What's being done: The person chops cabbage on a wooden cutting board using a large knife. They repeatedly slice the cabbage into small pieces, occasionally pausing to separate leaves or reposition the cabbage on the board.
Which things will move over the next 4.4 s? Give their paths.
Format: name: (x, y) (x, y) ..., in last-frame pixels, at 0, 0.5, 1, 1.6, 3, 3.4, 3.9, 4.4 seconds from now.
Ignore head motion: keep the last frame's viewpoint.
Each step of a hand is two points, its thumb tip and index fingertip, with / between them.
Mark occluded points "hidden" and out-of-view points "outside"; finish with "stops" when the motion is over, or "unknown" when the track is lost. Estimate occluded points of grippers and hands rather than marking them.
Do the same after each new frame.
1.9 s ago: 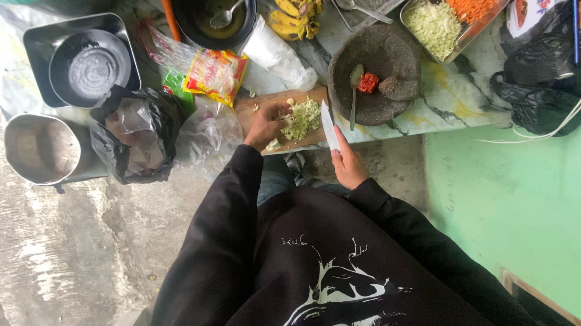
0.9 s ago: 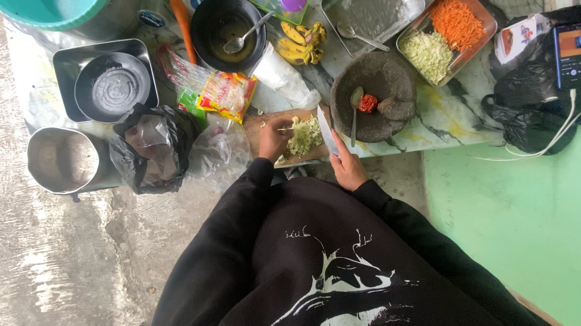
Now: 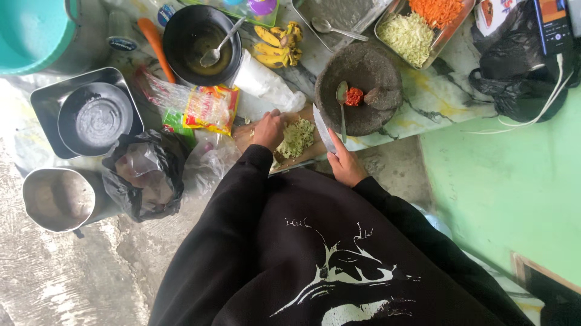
large knife with pink handle: (325, 133) (326, 133) (305, 123) (303, 101) (253, 132) (247, 135) (285, 141) (305, 152)
small cabbage scrap: hidden hidden (276, 140) (275, 148) (249, 175) (149, 194) hidden hidden
left hand: (279, 125)/(285, 121) (282, 125)/(284, 120) (280, 144)/(280, 140) (284, 162)/(276, 140) (245, 180)/(243, 174) (153, 202)/(139, 196) (135, 209)/(115, 198) (150, 179)/(130, 175)
right hand: (328, 153)/(331, 125) (331, 154)/(333, 128) (306, 152)/(308, 114) (290, 150)/(296, 98) (255, 180)/(247, 135) (253, 178)/(242, 142) (289, 170)/(290, 135) (316, 167)/(308, 144)

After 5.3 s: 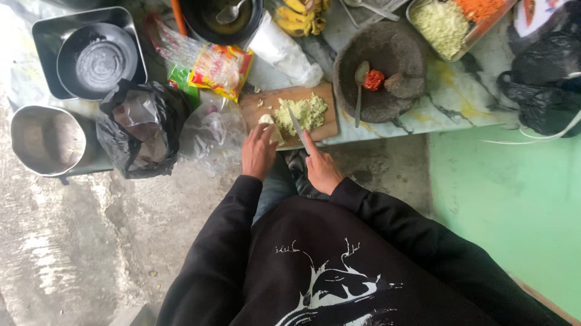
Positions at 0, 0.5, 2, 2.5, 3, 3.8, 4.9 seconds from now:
large knife with pink handle: (299, 132) (283, 132) (290, 140) (296, 130) (312, 112) (332, 100) (348, 94)
pale cabbage wedge: (270, 128) (273, 132) (272, 134) (271, 134) (285, 141) (289, 169) (287, 171)
left hand: (277, 146)/(274, 129) (276, 145)/(276, 132) (279, 145)/(275, 134) (278, 144)/(262, 123) (284, 158)/(272, 117) (298, 181)/(289, 143) (281, 168)/(279, 135)
right hand: (308, 159)/(309, 129) (296, 162)/(290, 130) (306, 160)/(299, 135) (306, 151)/(302, 124) (309, 147)/(301, 141) (306, 182)/(303, 150) (314, 166)/(313, 136)

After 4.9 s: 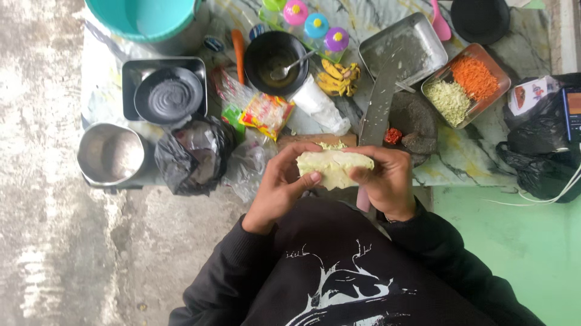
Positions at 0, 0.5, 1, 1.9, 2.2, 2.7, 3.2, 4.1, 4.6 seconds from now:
large knife with pink handle: (376, 122) (366, 131) (347, 126) (348, 108) (361, 104) (338, 105) (343, 108) (351, 117) (331, 125)
pale cabbage wedge: (334, 168) (334, 168) (315, 164) (310, 156) (312, 158) (311, 161) (309, 155) (311, 155) (307, 153)
left hand: (321, 175)/(321, 151) (320, 178)/(317, 157) (298, 173)/(310, 149) (314, 174)/(314, 139) (306, 155)/(320, 139) (304, 150)/(324, 146) (300, 144)/(317, 137) (318, 173)/(311, 151) (311, 165)/(303, 133)
right hand: (350, 171)/(346, 154) (358, 157)/(340, 153) (335, 158)/(323, 141) (322, 147)/(319, 126) (324, 156)/(321, 138) (316, 178)/(322, 152) (326, 156)/(317, 136) (327, 156)/(326, 149) (315, 165)/(318, 160)

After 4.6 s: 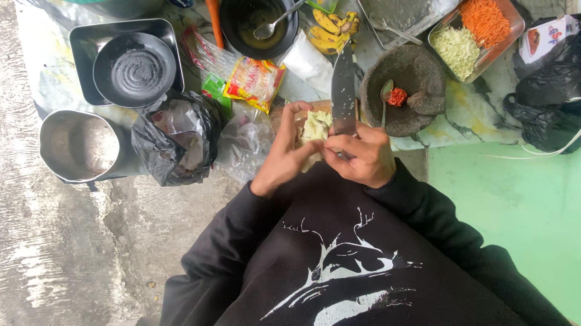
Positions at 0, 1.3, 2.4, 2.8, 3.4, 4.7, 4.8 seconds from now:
large knife with pink handle: (344, 101) (358, 102) (367, 95) (373, 100) (369, 96) (341, 114) (342, 109)
pale cabbage wedge: (315, 133) (332, 131) (323, 126) (322, 135) (326, 134) (290, 124) (292, 121)
left hand: (320, 146)/(310, 110) (336, 157)/(318, 108) (314, 147)/(310, 121) (320, 141)/(299, 121) (317, 142)/(309, 109) (289, 127)/(295, 110) (287, 126)/(292, 109)
right hand: (325, 147)/(329, 142) (332, 133)/(335, 117) (333, 146)/(339, 122) (323, 157)/(338, 131) (335, 155)/(343, 129) (347, 140)/(354, 101) (343, 142)/(354, 100)

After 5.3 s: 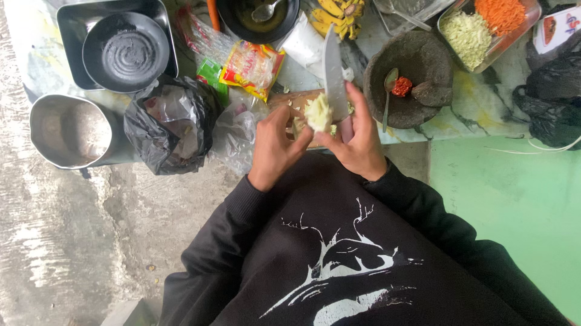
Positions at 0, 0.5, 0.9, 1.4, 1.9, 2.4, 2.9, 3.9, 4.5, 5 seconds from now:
large knife with pink handle: (336, 89) (343, 87) (351, 91) (354, 91) (373, 83) (343, 103) (317, 110) (300, 141) (296, 141) (303, 140)
pale cabbage wedge: (315, 116) (317, 116) (322, 115) (317, 130) (300, 142) (290, 131) (290, 137) (295, 140) (288, 141) (292, 139)
pale cabbage leaf section: hidden hidden hidden (334, 107) (355, 100) (328, 123) (309, 118) (310, 127) stops
left hand: (308, 126)/(297, 119) (306, 128)/(305, 115) (302, 124)/(308, 113) (299, 129)/(314, 115) (288, 133)/(302, 120) (297, 137)/(293, 115) (294, 143)/(286, 125) (297, 147)/(287, 133) (290, 148)/(282, 134) (289, 150)/(287, 135)
right hand: (317, 134)/(342, 80) (315, 130)/(350, 83) (332, 117)/(348, 77) (336, 120)/(347, 77) (359, 110)/(366, 66) (335, 133)/(344, 99) (310, 137)/(323, 99) (312, 163)/(309, 139) (305, 158)/(303, 136) (313, 165)/(310, 138)

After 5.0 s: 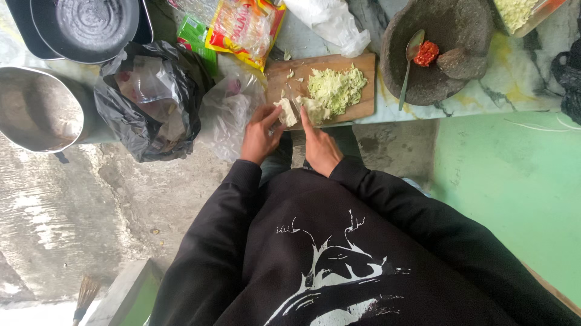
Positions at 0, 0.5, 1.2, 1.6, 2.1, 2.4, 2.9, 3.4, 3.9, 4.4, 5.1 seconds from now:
large knife with pink handle: (299, 110) (291, 113) (290, 111) (291, 109) (309, 106) (334, 103) (334, 100) (299, 88) (310, 68) (366, 65) (340, 42)
pale cabbage wedge: (286, 112) (285, 110) (285, 108) (287, 107) (285, 111) (296, 104) (272, 107) (272, 107) (272, 107) hidden hidden
pale cabbage leaf section: (313, 110) (313, 110) (313, 110) (313, 110) (313, 110) (313, 110) (313, 110) (313, 110) (313, 110) (312, 96) (295, 58)
cabbage core piece: hidden hidden hidden hidden hidden hidden (248, 124) (133, 157) (135, 141) (137, 124) (137, 124)
left hand: (282, 126)/(280, 108) (284, 124)/(279, 109) (282, 124)/(285, 107) (285, 127)/(280, 104) (293, 129)/(274, 97) (297, 118)/(289, 85) (255, 128)/(239, 100) (171, 129)/(141, 111) (185, 123)/(169, 104) (308, 108)/(308, 81) (302, 73)/(281, 54)
right hand: (311, 139)/(308, 109) (304, 146)/(296, 113) (300, 143)/(292, 113) (301, 141)/(296, 108) (315, 131)/(323, 99) (334, 128)/(348, 94) (336, 125)/(348, 90) (305, 116)/(310, 70) (311, 99)/(325, 52) (353, 103)/(381, 60) (327, 77)/(362, 29)

